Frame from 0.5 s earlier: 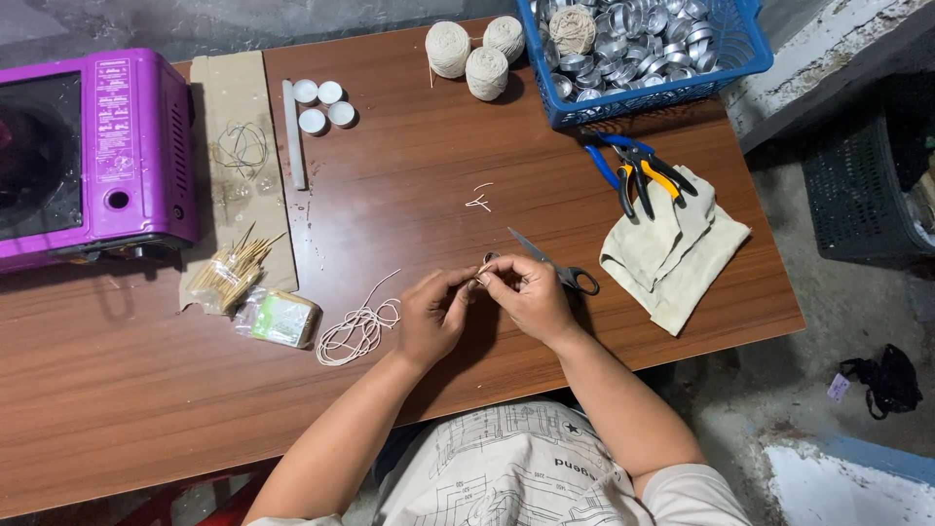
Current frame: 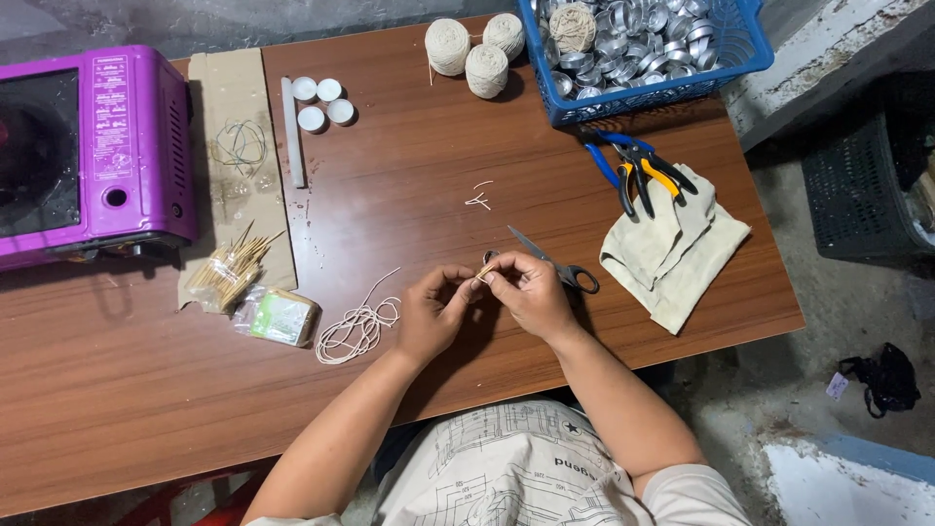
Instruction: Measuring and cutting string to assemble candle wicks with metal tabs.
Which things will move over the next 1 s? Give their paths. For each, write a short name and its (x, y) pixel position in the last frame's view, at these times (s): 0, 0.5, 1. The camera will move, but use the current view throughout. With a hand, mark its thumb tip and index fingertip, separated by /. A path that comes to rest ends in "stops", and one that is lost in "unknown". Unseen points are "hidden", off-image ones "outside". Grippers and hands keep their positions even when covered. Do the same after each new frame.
small wooden stick with short wick string: (481, 275) (483, 275) (491, 297)
left hand: (474, 282)/(473, 272) (480, 284)/(484, 282) (488, 301)/(489, 303)
right hand: (483, 275)/(480, 269) (484, 278)/(480, 275) (487, 295)/(483, 292)

